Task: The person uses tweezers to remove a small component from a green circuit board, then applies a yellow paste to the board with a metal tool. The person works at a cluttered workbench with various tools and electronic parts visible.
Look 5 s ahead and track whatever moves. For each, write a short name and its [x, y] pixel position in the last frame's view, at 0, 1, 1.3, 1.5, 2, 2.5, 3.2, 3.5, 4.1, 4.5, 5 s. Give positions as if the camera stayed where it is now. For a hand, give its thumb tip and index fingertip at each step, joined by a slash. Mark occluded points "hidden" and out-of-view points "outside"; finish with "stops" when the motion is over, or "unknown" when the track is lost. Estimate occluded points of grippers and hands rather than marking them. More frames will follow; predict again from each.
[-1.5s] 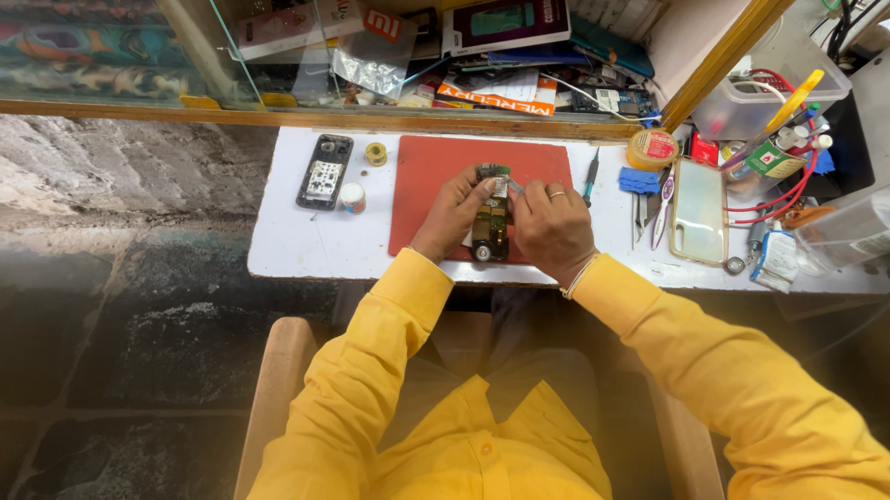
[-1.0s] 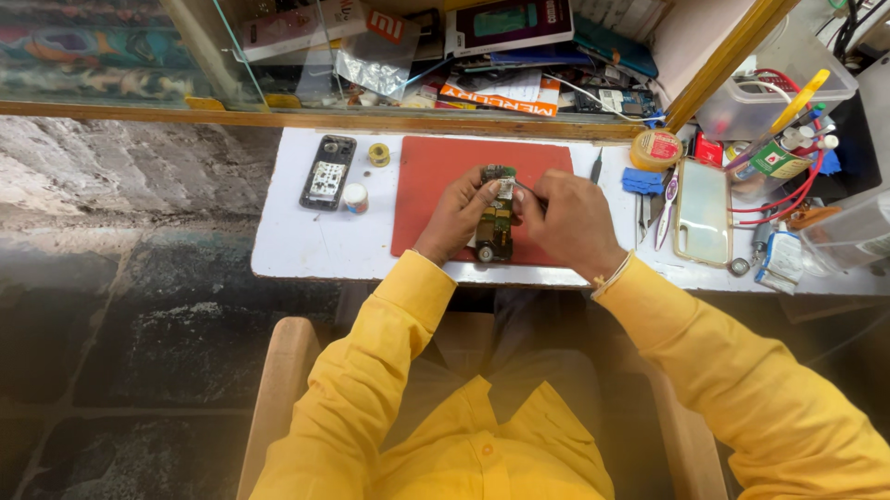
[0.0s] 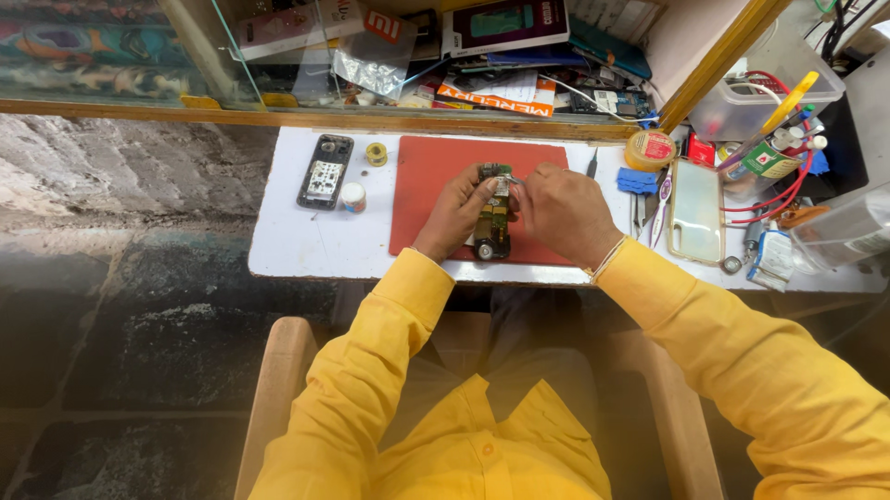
small metal nippers: [517, 181] [520, 183] [517, 182] [515, 179] [518, 179] [524, 182] [533, 188] [530, 186] [527, 188] [539, 186] [524, 181]
right hand: [517, 189]/[536, 201] [514, 188]/[536, 199] [517, 187]/[533, 198] [519, 184]/[540, 197] [524, 196]/[540, 201] [533, 192]/[550, 194] [544, 199]/[560, 195] [539, 196]/[555, 195] [537, 193]/[553, 198] [549, 196]/[568, 196] [535, 196]/[553, 192]

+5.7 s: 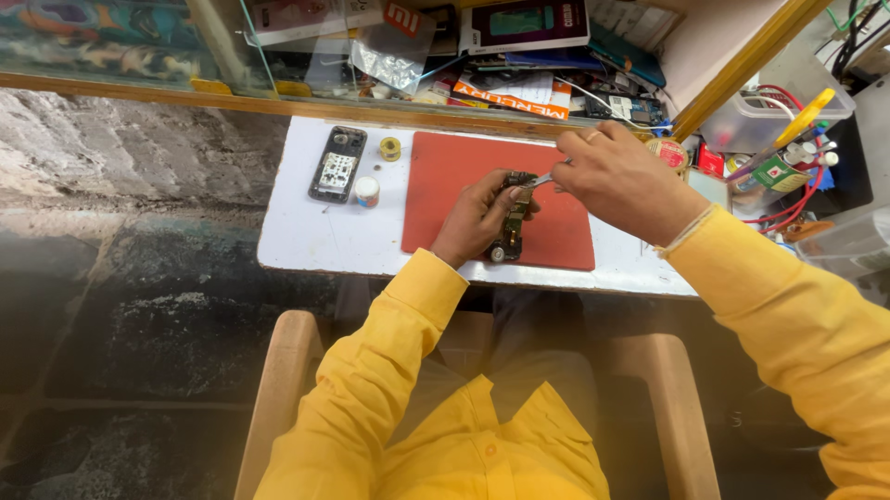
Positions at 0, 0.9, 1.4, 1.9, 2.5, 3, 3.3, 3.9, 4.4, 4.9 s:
small metal nippers: [542, 181] [545, 177] [540, 178] [533, 181] [539, 186] [540, 187] [532, 183] [542, 196] [543, 202] [539, 186]
small silver metal shield: hidden hidden hidden [515, 194] [518, 200] [517, 197] [513, 192] [520, 208] [521, 214] [517, 200]
left hand: [518, 188]/[528, 184] [518, 186]/[525, 181] [511, 183]/[525, 180] [505, 176]/[526, 183] [504, 178]/[528, 191] [507, 178]/[531, 181] [502, 173]/[524, 180] [509, 182]/[533, 203] [503, 183]/[528, 208] [504, 177]/[531, 197]
right hand: [564, 187]/[575, 182] [576, 190]/[578, 172] [545, 194]/[569, 184] [541, 191]/[562, 189] [549, 191]/[573, 193] [537, 197]/[564, 206] [530, 191]/[553, 202] [546, 202]/[571, 204] [548, 210]/[578, 207] [538, 195]/[562, 196]

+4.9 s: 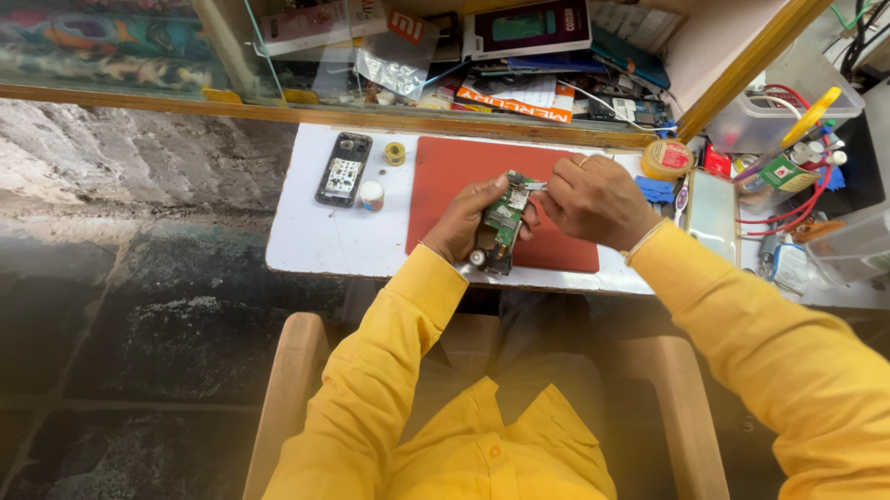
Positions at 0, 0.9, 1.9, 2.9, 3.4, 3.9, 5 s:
small metal nippers: [537, 186] [536, 201] [533, 196] [520, 185] [524, 183] [524, 187] [550, 204]
left hand: [503, 177]/[529, 197] [522, 210]/[530, 179] [520, 211]/[526, 170] [518, 202]/[525, 169] [518, 200]/[532, 183] stops
right hand: [536, 194]/[559, 195] [538, 213]/[558, 218] [551, 217]/[561, 215] [527, 198]/[550, 194] [537, 194]/[553, 186] [540, 206]/[555, 204] [558, 206]/[553, 217]

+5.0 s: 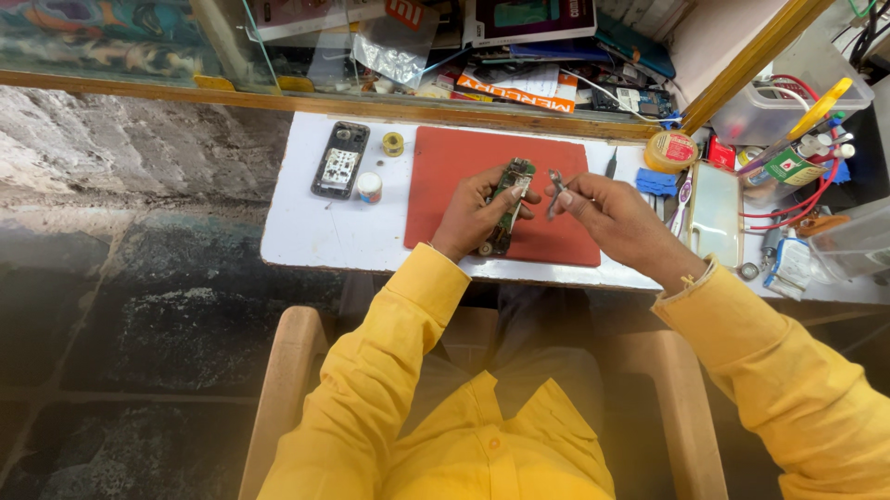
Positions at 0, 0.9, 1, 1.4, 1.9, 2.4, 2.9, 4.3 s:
green phone circuit board: [505, 208] [527, 254] [525, 257] [528, 222] [513, 229] [547, 209] [558, 209] [505, 229]
small metal nippers: [556, 196] [545, 292] [540, 296] [550, 247] [567, 239] [589, 223] [585, 227] [562, 211]
small silver metal shield: [521, 185] [553, 231] [553, 232] [552, 195] [544, 216] hidden hidden [529, 215]
left hand: [517, 188]/[530, 172] [542, 232]/[557, 230] [542, 231]/[554, 232] [544, 197]/[551, 200] [543, 215]/[551, 202] [555, 217]/[550, 205] [535, 226]/[545, 210] [529, 219]/[538, 214]
right hand: [564, 198]/[559, 209] [563, 249]/[548, 264] [559, 251]/[544, 256] [541, 263]/[564, 241] [582, 262]/[566, 240] [609, 267]/[597, 228] [598, 265]/[593, 229] [549, 210]/[567, 212]

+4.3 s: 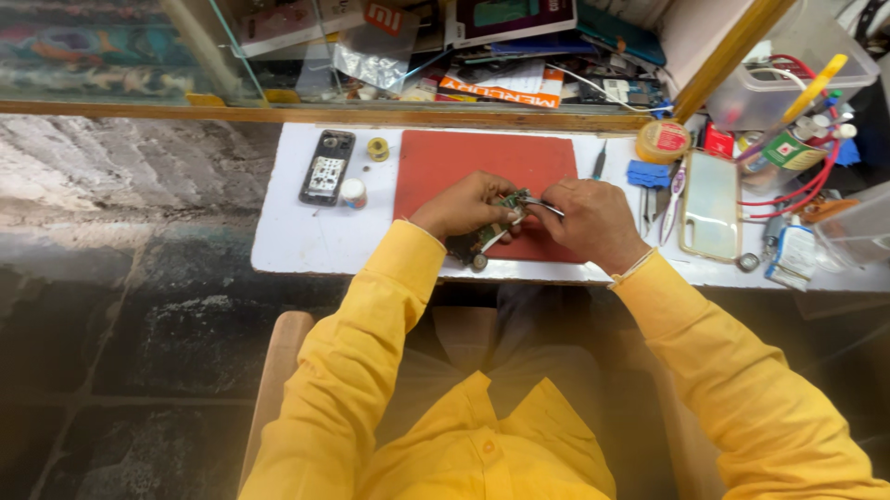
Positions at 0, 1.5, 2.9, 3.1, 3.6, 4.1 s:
green phone circuit board: [492, 228] [488, 224] [486, 201] stops
small metal nippers: [547, 207] [542, 206] [537, 187] [530, 178] [524, 174] [522, 172]
small silver metal shield: [516, 212] [515, 209] [509, 182] stops
left hand: [516, 216]/[525, 211] [509, 210]/[523, 200] [504, 185]/[511, 168] stops
right hand: [534, 207]/[552, 207] [543, 211]/[549, 200] [544, 200]/[552, 193] [534, 187]/[541, 180] [541, 177]/[549, 174] [541, 174]/[550, 170]

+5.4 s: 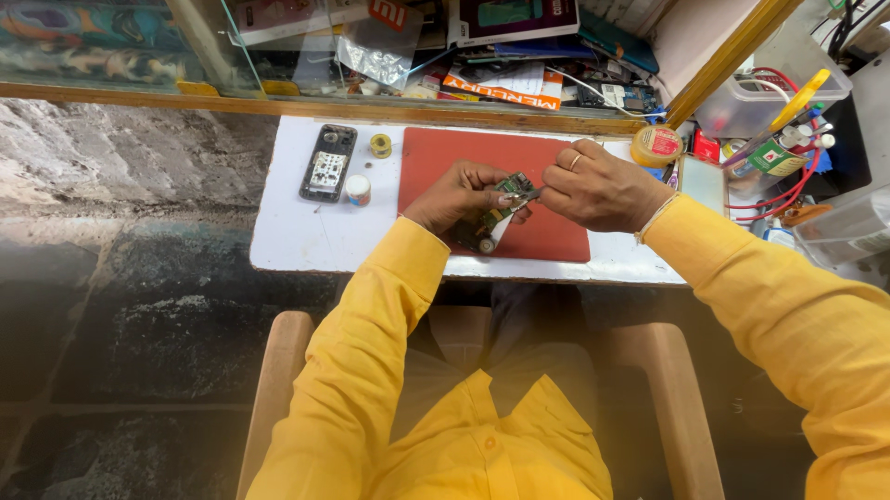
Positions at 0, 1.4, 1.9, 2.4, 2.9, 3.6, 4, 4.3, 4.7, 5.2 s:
green phone circuit board: [494, 214] [489, 200] [494, 204] [492, 198] [492, 202] [484, 184] [481, 184] [480, 188] [483, 188] [488, 199]
small metal nippers: [534, 194] [524, 177] [530, 184] [523, 173] [531, 183] [562, 174] [610, 194] stops
small silver metal shield: [516, 201] [514, 181] [517, 190] [510, 180] [513, 189] [539, 173] [591, 185] [593, 182] stops
left hand: [506, 201]/[523, 194] [508, 187]/[521, 174] [508, 193]/[525, 180] [499, 170]/[521, 170] [503, 174]/[522, 183] [484, 155]/[502, 152] [480, 155]/[499, 153] [479, 156]/[499, 153] [480, 160]/[500, 153] [502, 176]/[516, 165]
right hand: [556, 193]/[565, 195] [550, 177]/[555, 181] [552, 184]/[559, 184] [526, 189]/[549, 186] [546, 193]/[552, 192] [555, 183]/[579, 193] [604, 193]/[618, 209] [605, 198]/[616, 206] [601, 202]/[617, 199] [601, 201]/[618, 194]

